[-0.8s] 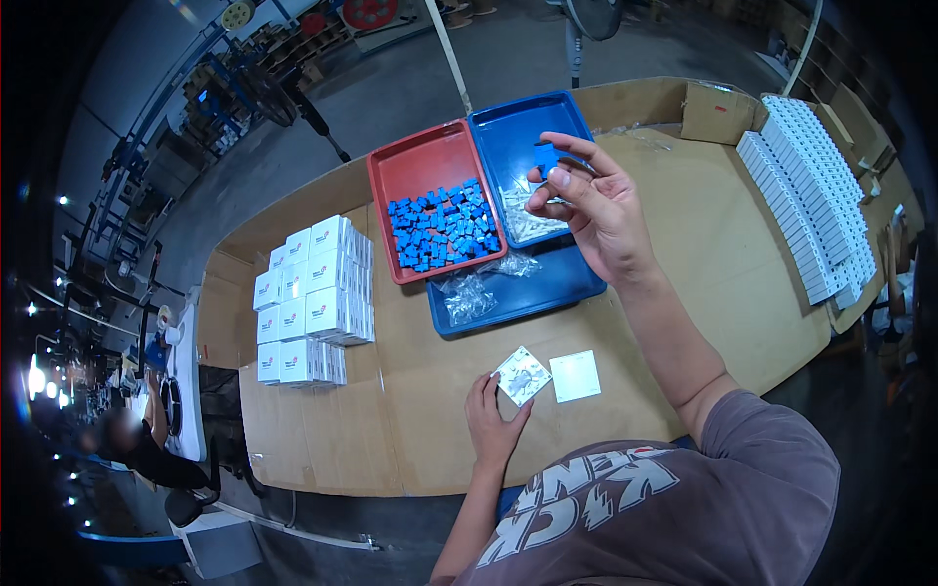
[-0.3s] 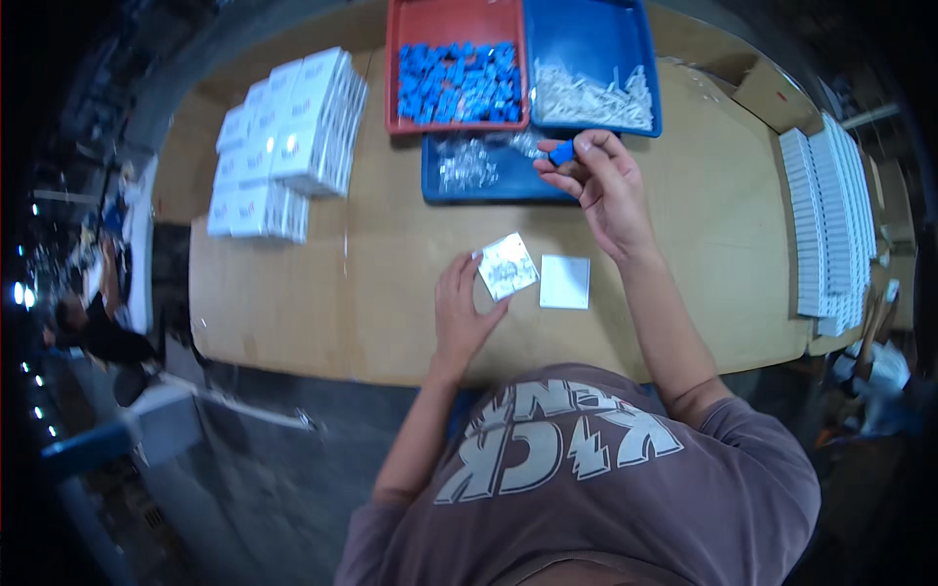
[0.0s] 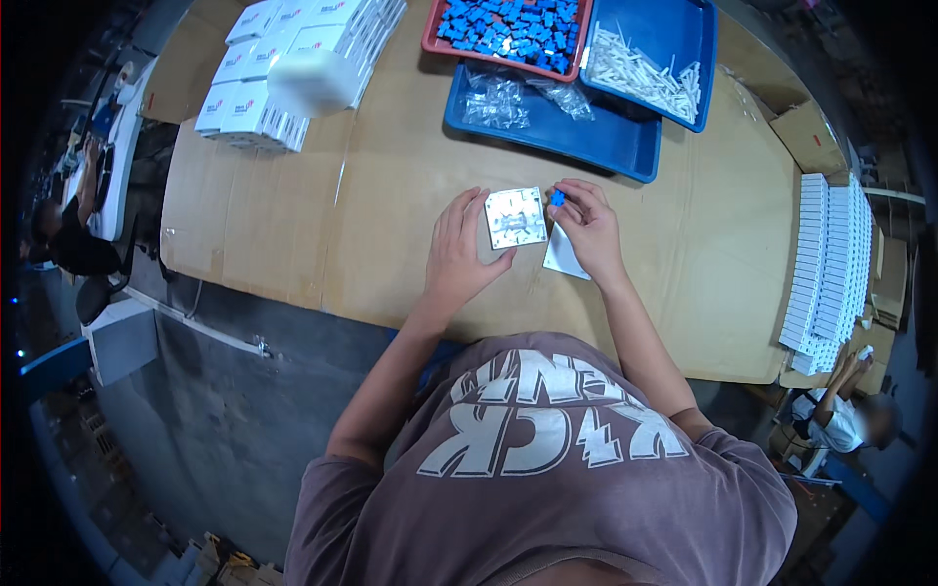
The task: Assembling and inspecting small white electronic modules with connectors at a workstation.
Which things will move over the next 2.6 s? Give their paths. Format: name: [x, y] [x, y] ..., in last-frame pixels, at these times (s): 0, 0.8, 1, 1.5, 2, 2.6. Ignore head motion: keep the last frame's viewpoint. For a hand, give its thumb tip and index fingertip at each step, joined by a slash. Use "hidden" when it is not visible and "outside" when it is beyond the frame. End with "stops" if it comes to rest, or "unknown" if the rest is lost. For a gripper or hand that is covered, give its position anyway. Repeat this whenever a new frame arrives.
small blue connector: [557, 198] [499, 198] [500, 198] [497, 200] [495, 200] [506, 186]
right hand: [554, 206]/[558, 184] [507, 210]/[500, 189] [507, 209]/[501, 190] [505, 210]/[501, 192] [505, 211]/[500, 196] [574, 220]/[573, 190]

